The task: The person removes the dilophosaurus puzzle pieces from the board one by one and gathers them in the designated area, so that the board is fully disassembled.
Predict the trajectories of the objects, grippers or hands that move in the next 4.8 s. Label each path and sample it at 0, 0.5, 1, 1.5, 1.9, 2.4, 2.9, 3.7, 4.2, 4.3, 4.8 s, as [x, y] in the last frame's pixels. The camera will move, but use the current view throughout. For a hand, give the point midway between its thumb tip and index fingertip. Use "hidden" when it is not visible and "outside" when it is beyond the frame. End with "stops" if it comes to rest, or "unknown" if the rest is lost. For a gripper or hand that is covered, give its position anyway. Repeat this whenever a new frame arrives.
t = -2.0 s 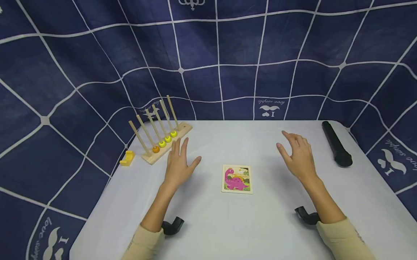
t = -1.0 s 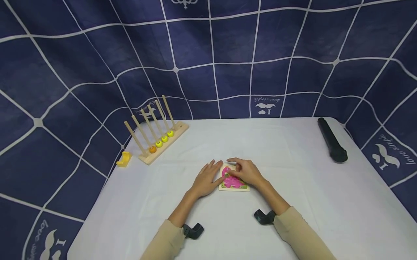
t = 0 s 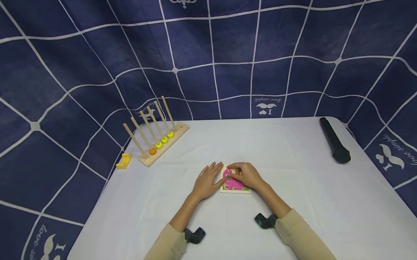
square wooden puzzle board: [235, 179] [235, 179] [235, 179] [235, 179] [235, 179] [235, 179] [236, 179] [231, 171] stops
pink dinosaur head puzzle piece: [227, 172] [227, 172] [227, 172] [227, 171] [227, 171] [231, 168] [260, 163] [271, 163] stops
right hand: [226, 172] [226, 172] [226, 172] [226, 172] [226, 172] [230, 168] [261, 163] [273, 163] [272, 164] [272, 164] [249, 159]

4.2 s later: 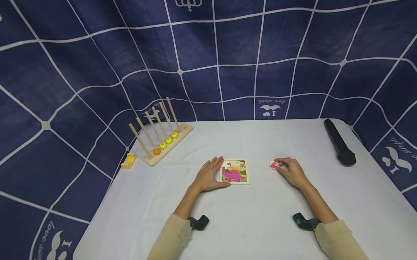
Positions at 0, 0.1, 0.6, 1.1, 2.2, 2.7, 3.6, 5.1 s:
right hand: [276, 165] [276, 165] [252, 160] [235, 165] [233, 166] [234, 166] [235, 166] [239, 161]

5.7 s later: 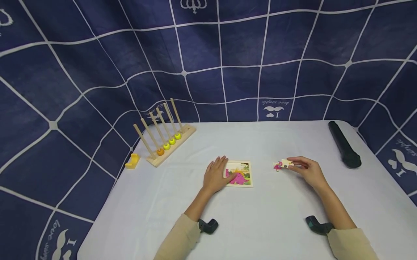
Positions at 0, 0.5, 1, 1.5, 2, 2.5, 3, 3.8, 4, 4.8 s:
right hand: [288, 163] [296, 166] [296, 167] [289, 162] [254, 161] [240, 164] [239, 167] stops

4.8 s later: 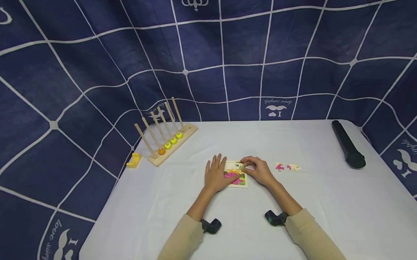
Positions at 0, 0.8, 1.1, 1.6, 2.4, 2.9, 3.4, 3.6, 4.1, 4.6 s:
corner puzzle piece with green foliage: [239, 166] [254, 162] [286, 163] [311, 169] stops
left hand: [230, 168] [230, 167] [230, 167] [231, 168] [231, 168] [224, 169] [221, 173] stops
right hand: [240, 167] [256, 162] [289, 163] [316, 167] [314, 169] [290, 166] [239, 170] [228, 171] [225, 175] [225, 175]

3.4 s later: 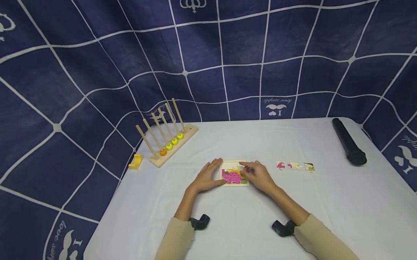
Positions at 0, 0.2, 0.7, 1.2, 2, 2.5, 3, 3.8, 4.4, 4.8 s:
pink and green dinosaur neck puzzle piece: [226, 173] [226, 173] [226, 173] [226, 172] [227, 170] [252, 166] [283, 171] [282, 174] stops
right hand: [239, 169] [229, 170] [226, 175] [225, 174] [228, 172] [253, 167] [286, 172] [286, 177] [274, 171] [243, 168]

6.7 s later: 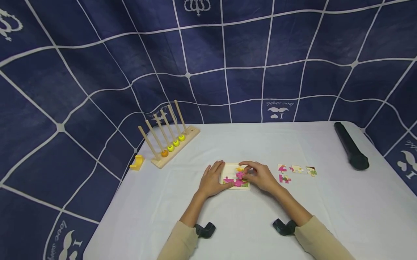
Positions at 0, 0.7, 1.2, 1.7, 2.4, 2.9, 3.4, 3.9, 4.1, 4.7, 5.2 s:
pink and yellow dinosaur back puzzle piece: [240, 173] [295, 172] [298, 180] stops
right hand: [240, 172] [297, 172] [301, 180] [301, 181] [298, 180] [266, 176] [245, 176] stops

